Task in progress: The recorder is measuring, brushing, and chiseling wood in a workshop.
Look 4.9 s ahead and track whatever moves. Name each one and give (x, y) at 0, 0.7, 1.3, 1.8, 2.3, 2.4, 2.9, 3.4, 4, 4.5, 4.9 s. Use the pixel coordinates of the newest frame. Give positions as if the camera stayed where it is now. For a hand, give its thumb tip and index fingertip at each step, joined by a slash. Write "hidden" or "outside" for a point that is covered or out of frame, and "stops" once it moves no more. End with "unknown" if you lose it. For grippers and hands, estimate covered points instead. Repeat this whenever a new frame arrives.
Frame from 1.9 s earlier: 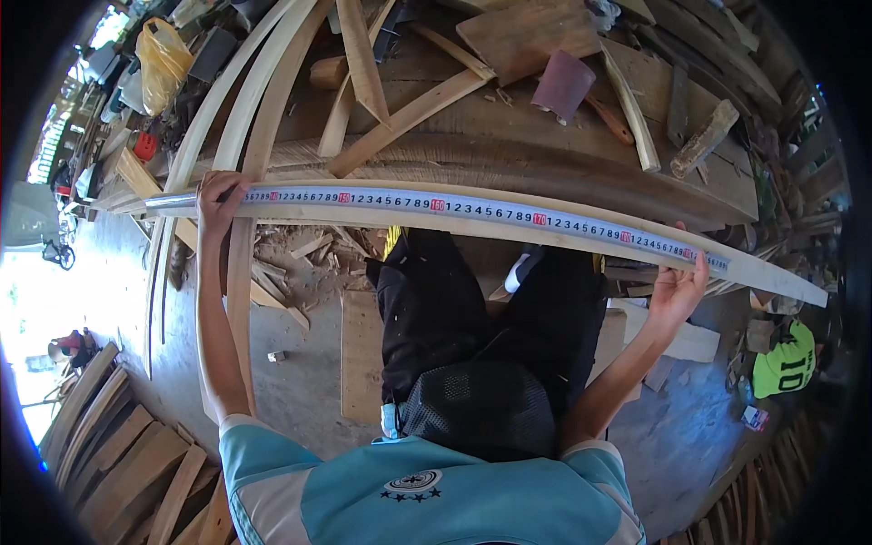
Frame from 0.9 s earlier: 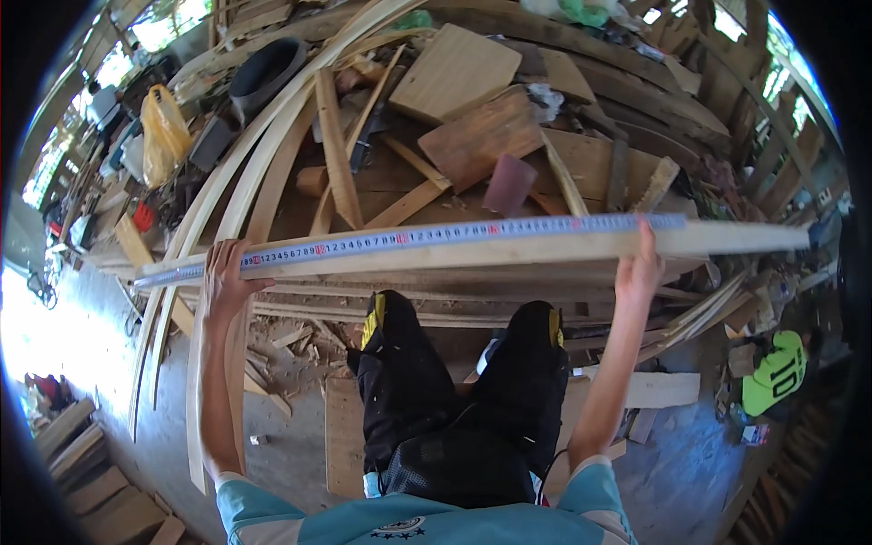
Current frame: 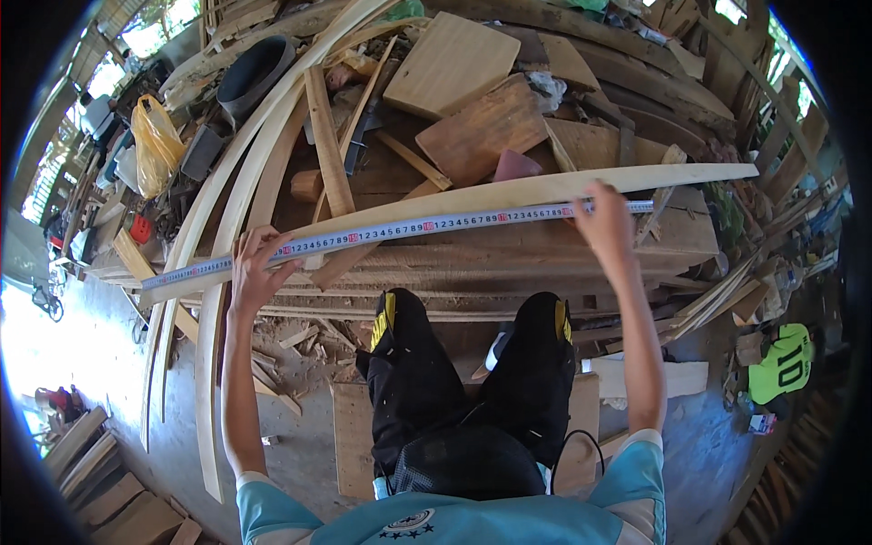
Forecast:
long curved pale wood slat: (436, 208) (449, 207) (449, 207) (449, 207) (449, 207) (449, 207) (449, 207) (449, 207) (449, 207) (467, 212) (440, 223)
measuring tape strip: (402, 230) (462, 340) (567, 324) (572, 326) (565, 325) (559, 324) (551, 322) (553, 324) (557, 326) (692, 235) (492, 77)
left hand: (297, 265)/(287, 235) (295, 315)/(311, 290) (392, 195)/(383, 158) (485, 185)/(483, 179) (510, 183)/(513, 177) (511, 186)/(512, 178) (507, 187)/(500, 185) (506, 189)/(500, 186) (513, 186)/(504, 186) (518, 182)/(501, 166) (521, 195)/(489, 176)
right hand: (573, 202)/(582, 192) (558, 371)/(570, 326) (608, 391)/(610, 398) (611, 458)/(610, 471) (604, 471)/(597, 491) (597, 470)/(590, 490) (585, 473)/(579, 484) (572, 444)/(588, 407) (574, 449)/(580, 411) (705, 310)/(711, 264) (490, 91)/(462, 63)

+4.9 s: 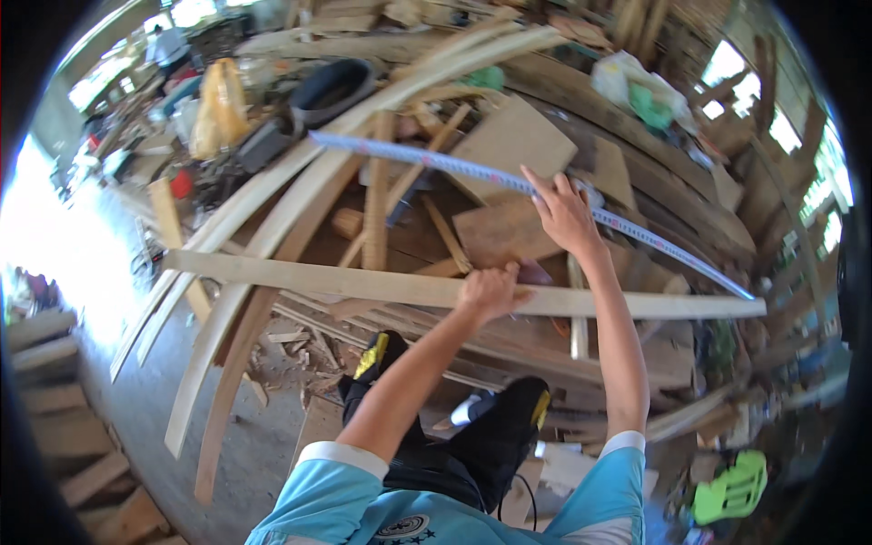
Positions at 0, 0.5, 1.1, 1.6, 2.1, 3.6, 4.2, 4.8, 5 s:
long curved pale wood slat: (456, 292) (424, 294) (437, 287) (456, 290) (465, 289) (459, 298) (458, 306) stops
measuring tape strip: (545, 191) (506, 171) (517, 186) (516, 255) stops
maroon sandpaper piece: (533, 275) (533, 275) (533, 275) (533, 275) (533, 275) (556, 254) (507, 169) stops
orange-handled paintbrush: (561, 327) (561, 327) (561, 327) (561, 327) (561, 327) (561, 327) (561, 327) (620, 298) (577, 282)
left hand: (532, 296)/(511, 269) (533, 300)/(511, 267) (537, 296)/(516, 268) (530, 295)/(517, 266) (449, 309)/(450, 267) (416, 327)/(414, 286) (420, 331)/(417, 293) stops
right hand: (539, 202)/(525, 170) (496, 176)/(496, 161) (519, 190)/(533, 156) (539, 306)/(544, 283) (532, 326)/(555, 305) (574, 268)/(564, 264) (551, 329)/(564, 318) (654, 316)/(656, 318) (563, 292)/(572, 298)

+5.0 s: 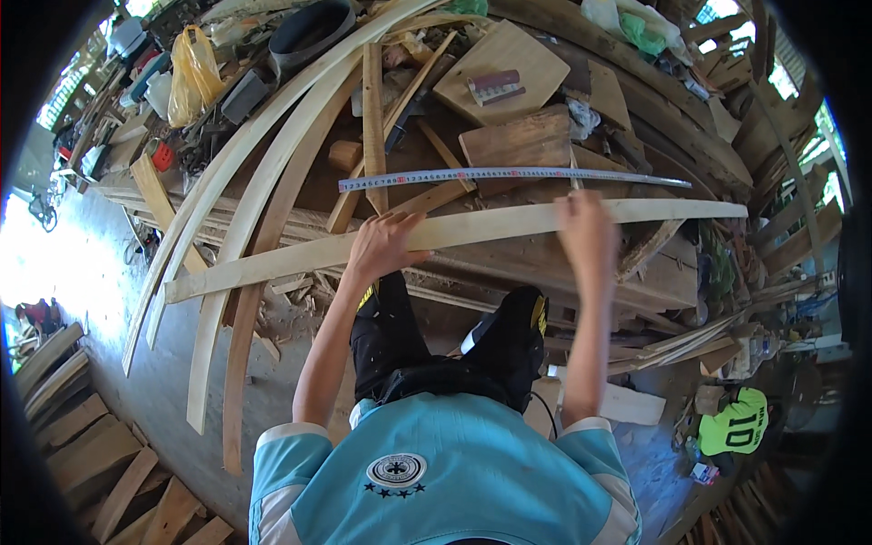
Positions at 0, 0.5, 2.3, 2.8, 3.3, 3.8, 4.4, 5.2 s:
long curved pale wood slat: (456, 229) (445, 229) (384, 239) (375, 237) (364, 238) (402, 240) (429, 239) (451, 227)
orange-handled paintbrush: (578, 191) (571, 210) (263, 269) (202, 279) (163, 299) (230, 299) (378, 238) (485, 241)
left hand: (426, 254)/(419, 218) (422, 252)/(422, 214) (261, 277)/(263, 263) (195, 294)/(193, 293) (163, 300)/(162, 291) (233, 287)/(234, 284) (373, 244)/(372, 233) (496, 250)/(494, 244)
right hand: (566, 201)/(575, 207) (619, 188)/(615, 210) (547, 191)/(551, 199) (544, 187)/(548, 195) (545, 189)/(548, 197) (546, 196)/(550, 205) (541, 199)/(545, 209) (533, 193)/(538, 194)

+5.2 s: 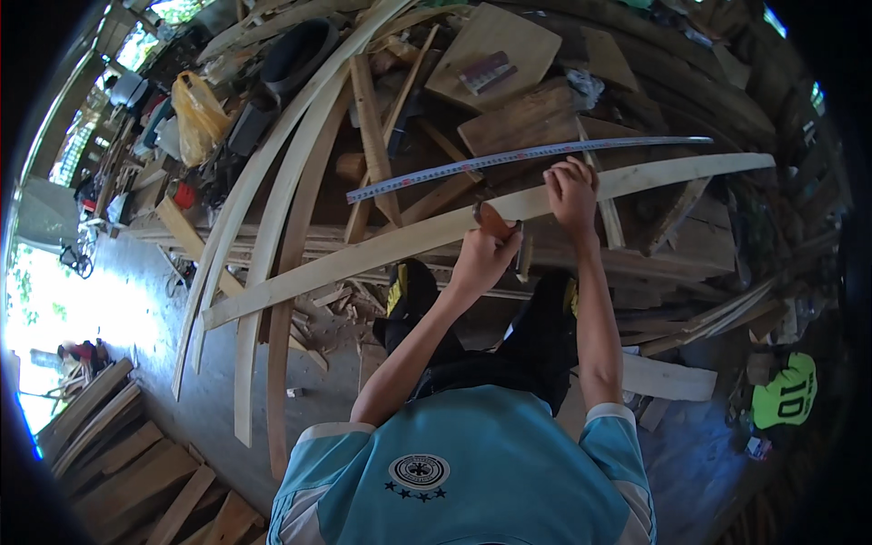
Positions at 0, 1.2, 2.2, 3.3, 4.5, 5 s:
long curved pale wood slat: (470, 222) (450, 229) (495, 237) (485, 241) (565, 264) (559, 265)
orange-handled paintbrush: (501, 232) (538, 190) (449, 254) (469, 266) (757, 158) (712, 161)
left hand: (513, 239)/(510, 234) (394, 241)/(382, 239) (311, 328)/(300, 298) (381, 310)/(386, 266) (314, 350)/(308, 309) (311, 333)/(310, 313)
right hand: (547, 175)/(553, 176) (535, 194)/(539, 190) (453, 252)/(459, 254) (486, 258)/(485, 258) (754, 167)/(757, 161) (719, 168)/(717, 164)

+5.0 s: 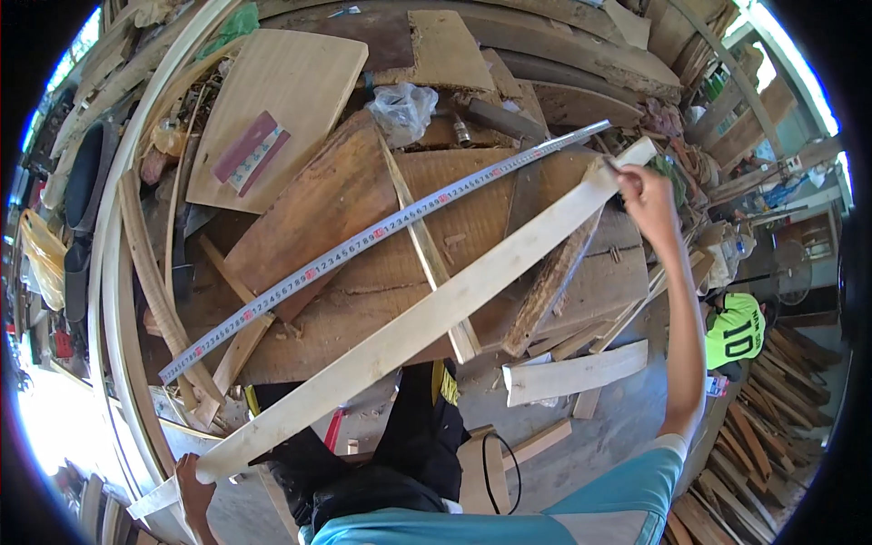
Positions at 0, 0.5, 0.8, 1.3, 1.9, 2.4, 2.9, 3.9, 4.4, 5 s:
long curved pale wood slat: (429, 320) (357, 338) (336, 353) (294, 386) (285, 422) (285, 436) (283, 428) (256, 465) (287, 415) (273, 422)
orange-handled paintbrush: (616, 172) (520, 243) (596, 194) (227, 479) (393, 349) (483, 390) (255, 490) (248, 492) (198, 491) (166, 523)
left hand: (209, 476)/(198, 461) (216, 466)/(205, 453) (218, 465)/(205, 450) (216, 461)/(205, 447) (220, 469)/(210, 466) (227, 476)/(215, 474) (252, 461)/(243, 450) (253, 484)/(222, 470) (199, 491)/(196, 486) (163, 517)/(163, 514)
right hand: (628, 181)/(624, 174) (567, 212)/(561, 212) (575, 196)/(577, 187) (233, 479)/(232, 467) (379, 347)/(390, 339) (474, 385)/(481, 369) (256, 483)/(263, 476) (248, 513)/(233, 491) (362, 340)/(372, 321) (370, 331)/(379, 317)

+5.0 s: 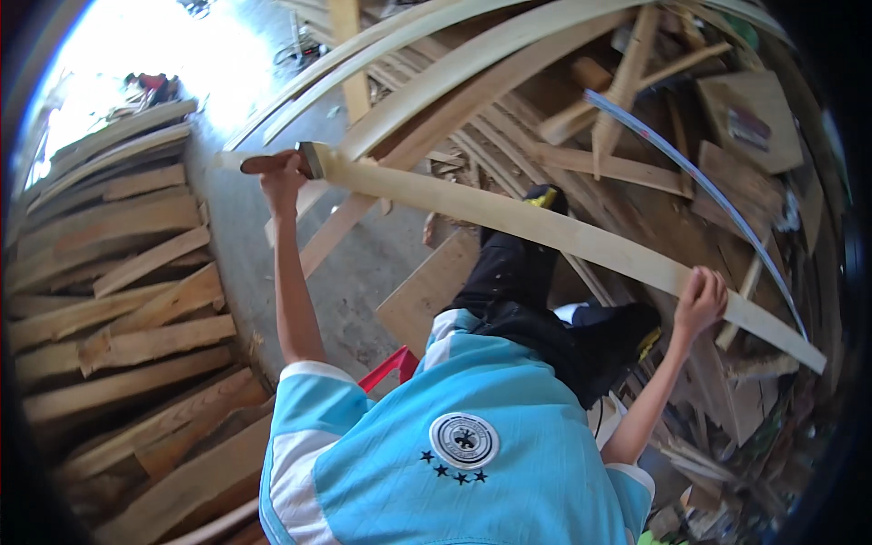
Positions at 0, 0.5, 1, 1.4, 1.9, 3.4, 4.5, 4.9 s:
long curved pale wood slat: (531, 222) (496, 206) (512, 218) (580, 241) (607, 250) outside outside outside
orange-handled paintbrush: (293, 162) (503, 229) (256, 154) (584, 314) (623, 349) (638, 367) (612, 335) (616, 330)
wide whitish curved wood slat: (429, 89) (429, 89) (429, 89) (429, 89) (429, 89) (429, 89) (429, 89) (499, 48)
left hand: (301, 154)/(302, 153) (495, 236)/(505, 225) (266, 149)/(262, 155) (559, 316)/(573, 310) (583, 298)/(604, 267) outside (374, 215)/(343, 154) (357, 195)/(356, 141)
right hand: (698, 270)/(702, 270) (704, 272)/(707, 272) (703, 276)/(705, 278) (694, 273)/(701, 272) (651, 344)/(661, 345) (671, 349)/(677, 348) (613, 317)/(622, 317) (613, 318)/(620, 320)

